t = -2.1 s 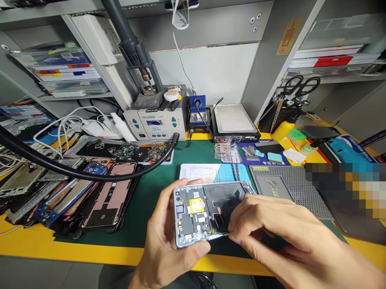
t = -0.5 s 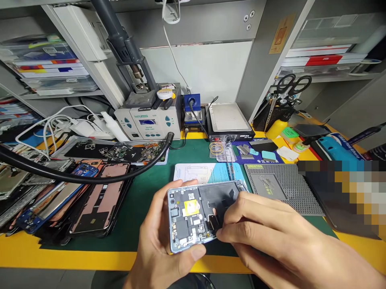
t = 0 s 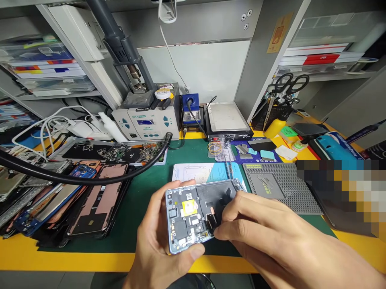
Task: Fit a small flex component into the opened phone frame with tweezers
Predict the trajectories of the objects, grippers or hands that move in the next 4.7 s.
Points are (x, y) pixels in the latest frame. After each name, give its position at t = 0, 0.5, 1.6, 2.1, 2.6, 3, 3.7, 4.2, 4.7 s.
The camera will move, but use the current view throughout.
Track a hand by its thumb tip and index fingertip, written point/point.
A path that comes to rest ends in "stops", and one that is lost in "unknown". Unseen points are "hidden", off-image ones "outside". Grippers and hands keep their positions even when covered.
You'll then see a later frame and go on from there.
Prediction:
opened light-blue phone frame: (204, 214) (204, 212) (208, 211) (212, 218) (178, 154) (193, 131) (211, 141) (222, 139) (231, 145)
metal tweezers: (229, 171) (229, 171) (229, 171) (229, 171) (229, 171) (238, 172) hidden hidden hidden
left hand: (202, 237)/(179, 185) (204, 235)/(179, 184) (200, 236)/(173, 183) (193, 204)/(183, 187) (159, 157)/(152, 148) (176, 132)/(167, 122) (192, 142)/(184, 128) (207, 146)/(203, 141) (218, 159)/(215, 152)
right hand: (248, 246)/(216, 243) (248, 246)/(214, 242) (244, 222)/(226, 208) (230, 203)/(219, 174) (245, 162)/(245, 165) (246, 176)/(251, 181) (251, 143)/(247, 142) (245, 145)/(251, 157) (240, 157)/(240, 185)

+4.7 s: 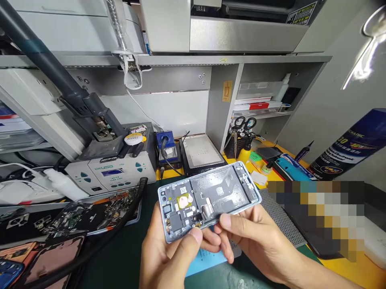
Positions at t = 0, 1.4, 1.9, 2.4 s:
left hand: (198, 221)/(194, 205) (206, 225)/(194, 205) unknown
right hand: (219, 217)/(226, 253) (224, 225)/(229, 256) (222, 223)/(227, 259) (219, 225)/(225, 260)

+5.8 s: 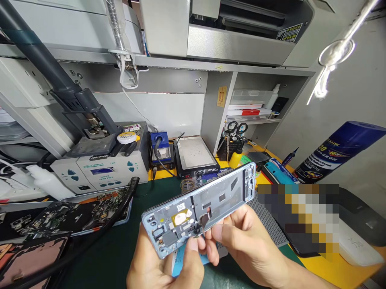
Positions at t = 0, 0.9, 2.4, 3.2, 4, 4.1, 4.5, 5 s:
opened light-blue phone frame: (201, 208) (201, 203) (200, 198) stops
right hand: (209, 230)/(212, 261) (208, 228)/(212, 256) (207, 216)/(209, 242) (211, 219)/(209, 241) (208, 220)/(204, 229) (211, 219)/(206, 230) (212, 214)/(208, 227) (212, 215)/(208, 227)

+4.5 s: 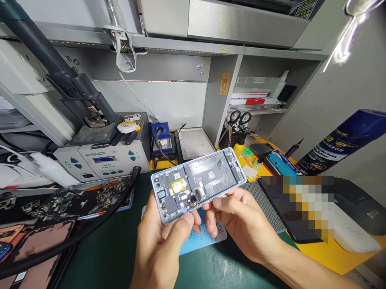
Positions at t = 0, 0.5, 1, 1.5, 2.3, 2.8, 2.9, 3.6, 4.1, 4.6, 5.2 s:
opened light-blue phone frame: (198, 183) (200, 183) (197, 187) (197, 182) (207, 174) (179, 182) (165, 178) (158, 181) (158, 183) (168, 189) (175, 193)
metal tweezers: hidden hidden hidden hidden hidden hidden hidden (249, 197) (258, 185) (252, 233) (258, 230)
left hand: (190, 207)/(188, 197) (189, 211)/(191, 196) (191, 213)/(192, 202) (174, 188)/(178, 200) (176, 184)/(173, 178) (156, 177)/(169, 164) (143, 177)/(153, 161) (131, 181)/(152, 163) (130, 185)/(141, 159) (150, 188)/(154, 161) (159, 190)/(155, 163)
right hand: (212, 200)/(208, 212) (212, 201)/(208, 212) (216, 202)/(204, 208) (217, 175)/(217, 183) (230, 164)/(229, 154) (228, 166)/(223, 161) (225, 170)/(225, 171) (231, 167)/(228, 162) (249, 197)/(233, 190) (216, 227)/(205, 228) (213, 226)/(201, 223)

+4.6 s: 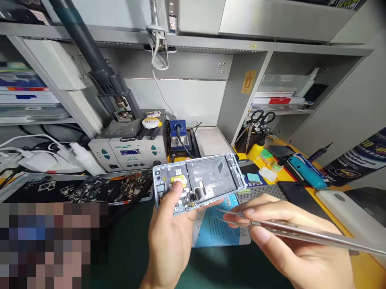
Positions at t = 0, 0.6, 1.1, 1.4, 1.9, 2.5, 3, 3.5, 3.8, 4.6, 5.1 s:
opened light-blue phone frame: (198, 183) (204, 188) (205, 187) (206, 187) (209, 189) (209, 189) (209, 189) (212, 192) (210, 190) (208, 189) (208, 188)
metal tweezers: (296, 233) (303, 231) (301, 232) (299, 227) (294, 216) (296, 218) (299, 218) (293, 212) (304, 218) (300, 228) (301, 230)
left hand: (182, 181)/(183, 156) (190, 183)/(183, 158) (193, 182)/(186, 158) (196, 184)/(188, 159) (194, 183)/(204, 166) (197, 186)/(195, 161) (193, 187)/(187, 160) (197, 188)/(192, 162) (199, 186)/(192, 161) (196, 186)/(187, 164) (197, 185)/(191, 164)
right hand: (249, 224)/(243, 223) (245, 223)/(238, 218) (245, 222)/(237, 219) (244, 219)/(237, 218) (243, 210)/(240, 215) (246, 212)/(243, 219) (248, 214)/(244, 219) (248, 214)/(243, 221) (251, 216)/(248, 222) (248, 219)/(240, 221) (248, 221)/(241, 223)

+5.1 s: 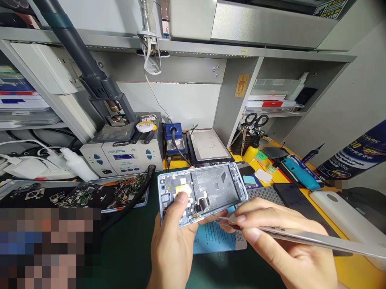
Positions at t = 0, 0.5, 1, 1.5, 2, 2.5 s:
opened light-blue phone frame: (202, 193) (204, 196) (208, 197) stops
metal tweezers: (293, 235) (294, 228) (292, 239) stops
left hand: (190, 190)/(185, 168) (191, 193)/(183, 170) (192, 190)/(194, 174) (190, 190)/(190, 172) (193, 190)/(194, 173) (193, 191)/(187, 169)
right hand: (241, 226)/(233, 229) (245, 224)/(237, 229) (244, 232)/(234, 237) stops

